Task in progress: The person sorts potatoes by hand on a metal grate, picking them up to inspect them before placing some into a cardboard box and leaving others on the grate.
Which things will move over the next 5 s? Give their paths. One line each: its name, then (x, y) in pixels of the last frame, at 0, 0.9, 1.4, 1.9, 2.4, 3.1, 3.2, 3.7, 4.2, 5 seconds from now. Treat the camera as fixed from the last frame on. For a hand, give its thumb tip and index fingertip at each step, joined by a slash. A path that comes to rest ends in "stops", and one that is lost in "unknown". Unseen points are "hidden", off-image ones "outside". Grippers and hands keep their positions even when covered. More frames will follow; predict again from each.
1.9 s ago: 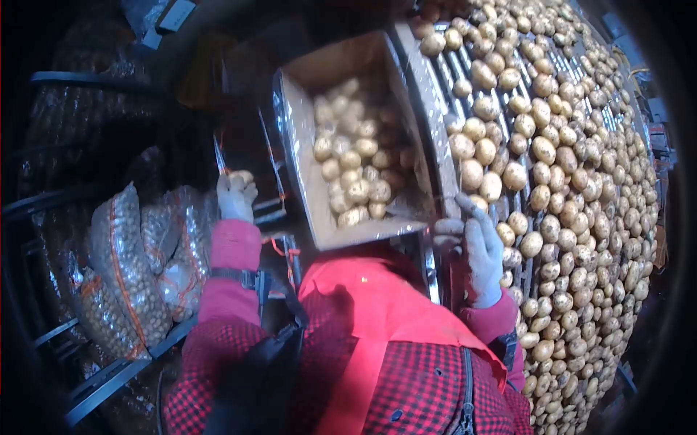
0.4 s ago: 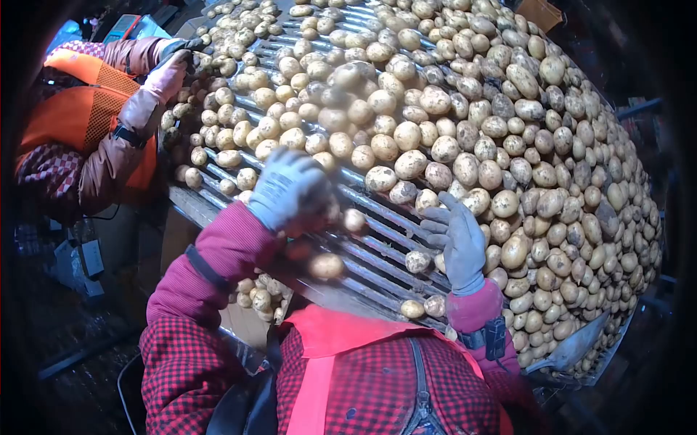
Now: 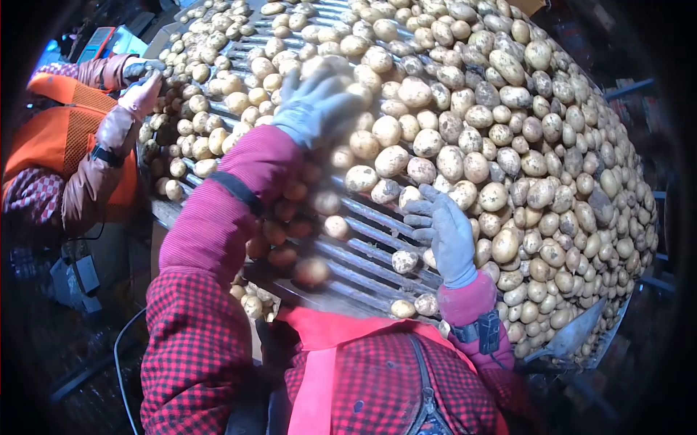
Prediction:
small round potato: hidden hidden hidden (400, 241) (392, 241) (395, 240) (392, 240) (390, 240) (391, 239) (382, 244)
left hand: (351, 124)/(361, 96) (339, 145)/(343, 130) (325, 157)/(339, 142) (289, 128)/(294, 100) (293, 126)/(298, 112) (391, 86)/(411, 70) (369, 94)/(389, 79) (271, 160)/(275, 137) (342, 107)/(342, 80) (230, 188)/(231, 159)
right hand: (438, 204)/(424, 191) (436, 202)/(421, 189) (430, 218)/(410, 199) (410, 211)/(382, 207) (407, 213)/(376, 204) (406, 218)/(379, 202) (408, 206)/(373, 202) (389, 223)/(373, 203) (403, 210)/(373, 203) (406, 229)/(380, 201)

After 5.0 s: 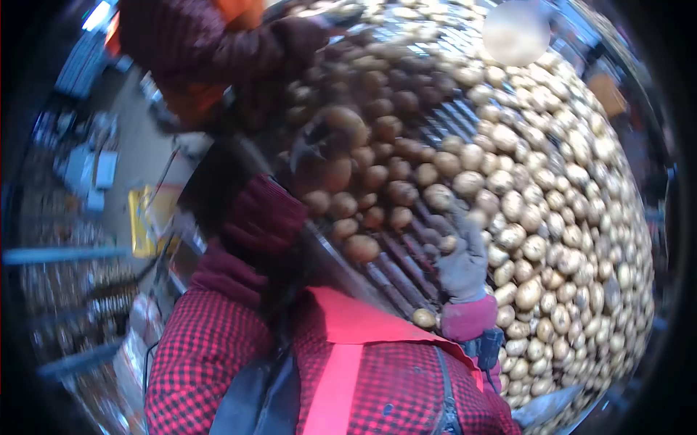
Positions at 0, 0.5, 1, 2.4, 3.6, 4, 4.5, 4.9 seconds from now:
small round potato: (448, 244) hidden hidden (497, 363) (483, 306) stops
pair of yellow potatoes: (335, 147) (248, 271) (208, 297) hidden hidden hidden hidden hidden
left hand: (352, 132)/(356, 112) (245, 262)/(245, 243) (197, 289)/(192, 286) (526, 274)/(539, 259) (492, 193)/(497, 177) (470, 214)/(487, 205) (523, 153)/(537, 142) (508, 149)/(509, 141)
right hand: (474, 237)/(459, 207) (459, 217)/(440, 201) (457, 215)/(435, 198) (525, 363)/(522, 343) (515, 291)/(498, 273) (509, 292)/(500, 273) (513, 289)/(495, 274) (513, 289)/(495, 274)

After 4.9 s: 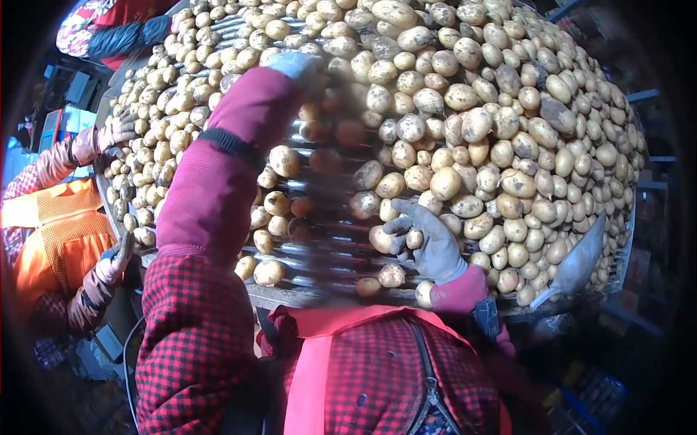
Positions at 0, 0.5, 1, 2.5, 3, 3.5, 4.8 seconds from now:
small round potato: (414, 239) (413, 238) (422, 263) stops
pair of large potatoes: hidden (298, 165) (303, 178) (380, 262) (278, 281) (221, 351) hidden
large oval potato: (445, 183) (445, 183) (457, 171) (439, 230) (334, 244) (252, 306) hidden
left hand: (318, 84)/(316, 75) (305, 175)/(302, 145) (308, 190)/(302, 156) (387, 287)/(400, 250) (249, 275)/(278, 240) (209, 346)/(215, 326) (192, 317)/(177, 305)
right hand: (422, 205)/(394, 205) (418, 216)/(398, 206) (484, 162)/(473, 139) (458, 229)/(436, 208) (340, 260)/(326, 228) (231, 323)/(226, 296) (238, 279)/(233, 276)

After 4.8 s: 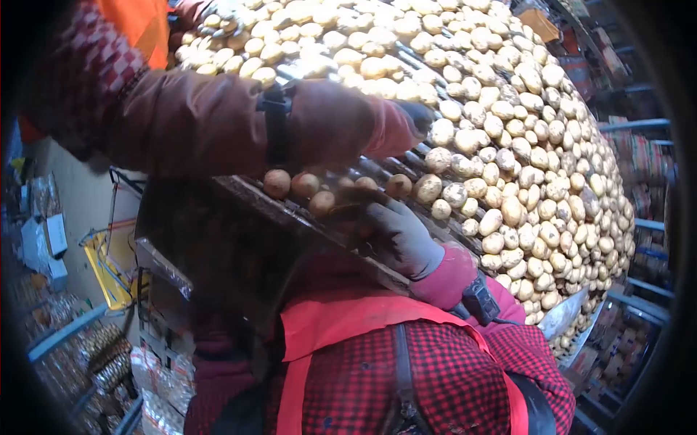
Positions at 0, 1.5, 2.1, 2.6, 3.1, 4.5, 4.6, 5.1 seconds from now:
handful of small potatoes: hidden hidden (507, 305) (525, 249) (511, 226) (502, 223) stops
left hand: (235, 232)/(221, 209) (375, 190)/(389, 171) (474, 274)/(483, 265) (530, 210)/(551, 192) (520, 151)/(545, 139) (451, 27)/(443, 12) (442, 28)/(436, 14) (440, 46)/(447, 43)
right hand: (363, 205)/(343, 202) (532, 273)/(528, 260) (522, 299)/(515, 283) (544, 245)/(527, 230) (529, 217)/(511, 201) (505, 208)/(478, 210) (500, 208)/(487, 216) (524, 212)/(493, 200)

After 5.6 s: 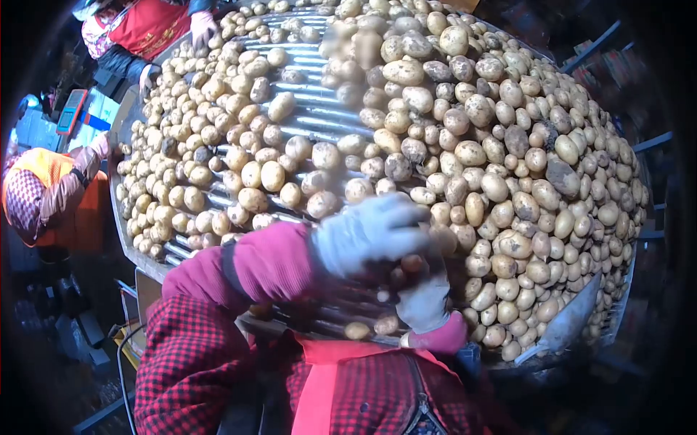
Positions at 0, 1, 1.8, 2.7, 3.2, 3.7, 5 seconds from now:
handful of small potatoes: (409, 268) (410, 271) (411, 271) (417, 270) (413, 271) (411, 270) (428, 286)
left hand: (401, 266)/(439, 238) (364, 160)/(383, 143) (394, 256)/(434, 239) (434, 145)/(434, 127) (426, 165)/(434, 152) (292, 142)/(296, 129) (413, 314)/(447, 287)
right hand: (434, 247)/(401, 236) (436, 249)/(404, 239) (432, 254)/(401, 244) (445, 248)/(402, 242) (438, 247)/(406, 241) (443, 254)/(411, 246) (440, 259)/(408, 254)

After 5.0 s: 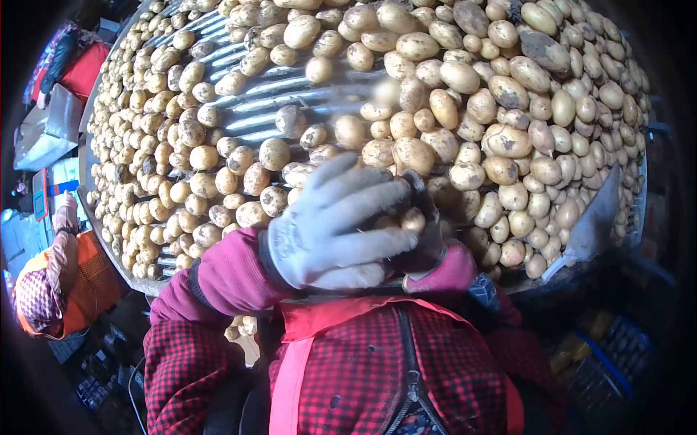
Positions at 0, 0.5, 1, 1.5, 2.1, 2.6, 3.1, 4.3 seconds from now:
handful of small potatoes: (403, 221) (390, 218) (384, 213) (383, 213) (383, 213) (379, 217) (385, 214) (367, 219)
left hand: (378, 268)/(415, 224) (409, 119)/(421, 97) (312, 116)/(313, 100) (363, 147)/(368, 134) (277, 128)/(284, 104) (361, 123)/(374, 105) (363, 140)/(380, 127) (292, 183)/(283, 145)
right hand: (407, 183)/(368, 187) (404, 190)/(373, 192) (395, 178)/(360, 181) (403, 175)/(360, 176) (390, 177)/(362, 186) (402, 176)/(353, 186) (413, 179)/(362, 181) (392, 190)/(350, 188)

